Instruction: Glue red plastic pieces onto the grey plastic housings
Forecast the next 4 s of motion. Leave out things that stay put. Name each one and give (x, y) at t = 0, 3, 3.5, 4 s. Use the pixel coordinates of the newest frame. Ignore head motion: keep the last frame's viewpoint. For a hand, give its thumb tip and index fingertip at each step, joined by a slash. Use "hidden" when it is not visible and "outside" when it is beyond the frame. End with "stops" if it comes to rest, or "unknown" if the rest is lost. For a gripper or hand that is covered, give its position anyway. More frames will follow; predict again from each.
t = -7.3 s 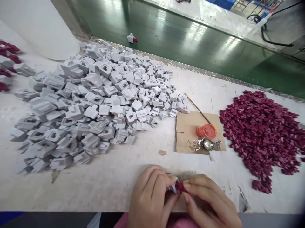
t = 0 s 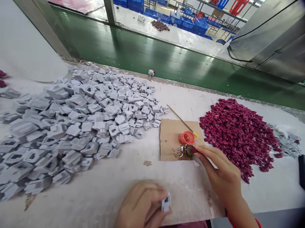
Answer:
grey plastic housing: (166, 203) (96, 54) stops
red plastic piece: hidden hidden (199, 160) (195, 150)
left hand: (164, 203)/(167, 196) (137, 136)/(148, 136) (146, 165)/(159, 166) unknown

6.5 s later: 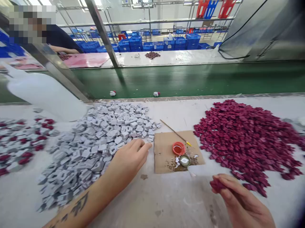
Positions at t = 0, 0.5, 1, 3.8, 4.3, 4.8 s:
grey plastic housing: hidden hidden (144, 212) (133, 97) stops
red plastic piece: (217, 185) (183, 162) (164, 192) (137, 97) stops
red plastic piece: hidden hidden hidden (210, 201) (189, 165) (181, 160)
right hand: (221, 191)/(218, 184) (194, 168)/(185, 160) (184, 194)/(180, 188) (222, 207)/(217, 187) (196, 169)/(192, 160) (190, 165)/(182, 158)

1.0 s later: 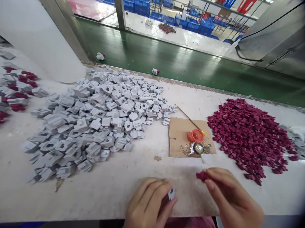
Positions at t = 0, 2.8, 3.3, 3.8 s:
grey plastic housing: (171, 193) (175, 62) stops
red plastic piece: (202, 176) (180, 64) stops
red plastic piece: hidden (242, 187) (212, 152) (202, 147)
left hand: (170, 197)/(172, 188) (149, 188)/(156, 169) unknown
right hand: (205, 179)/(203, 173) (235, 190)/(230, 174) (217, 157)/(214, 148) (209, 152)/(204, 146)

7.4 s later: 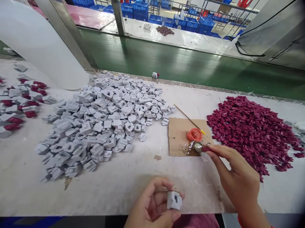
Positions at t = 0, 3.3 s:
grey plastic housing: (174, 200) (166, 76)
red plastic piece: (206, 148) (163, 76)
left hand: (175, 209)/(171, 190) (164, 195)/(166, 186)
right hand: (211, 154)/(208, 148) (207, 153)/(200, 147)

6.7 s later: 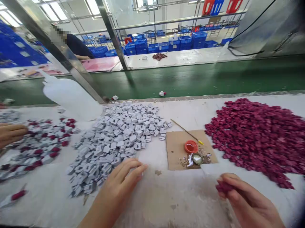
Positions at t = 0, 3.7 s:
grey plastic housing: (142, 170) (158, 95)
red plastic piece: (223, 187) (161, 96)
left hand: (135, 177)/(148, 171) (143, 185)/(143, 173)
right hand: (227, 188)/(222, 179) (220, 190)/(213, 180)

